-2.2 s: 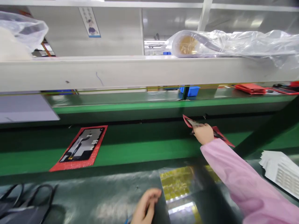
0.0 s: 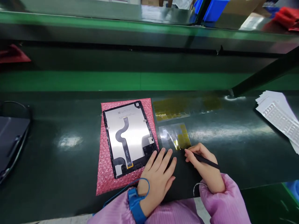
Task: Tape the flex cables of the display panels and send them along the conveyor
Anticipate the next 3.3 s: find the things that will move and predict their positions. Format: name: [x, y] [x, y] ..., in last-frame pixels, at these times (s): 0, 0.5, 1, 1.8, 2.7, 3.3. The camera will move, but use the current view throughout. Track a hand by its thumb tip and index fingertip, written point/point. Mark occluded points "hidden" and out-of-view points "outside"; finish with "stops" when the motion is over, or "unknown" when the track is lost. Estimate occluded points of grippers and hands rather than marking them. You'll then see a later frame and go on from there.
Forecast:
black tweezers: [202, 159] [200, 165] [200, 162] [205, 166] [209, 167] [199, 167]
left hand: [173, 175]/[177, 158] [176, 176]/[176, 159] [176, 175]/[176, 159] [175, 176]/[176, 160] [174, 180]/[179, 173] [115, 185]/[128, 177]
right hand: [185, 151]/[189, 157] [185, 157]/[189, 161] [185, 153]/[188, 156] [190, 160]/[193, 166] [196, 160]/[199, 167] [184, 159]/[189, 166]

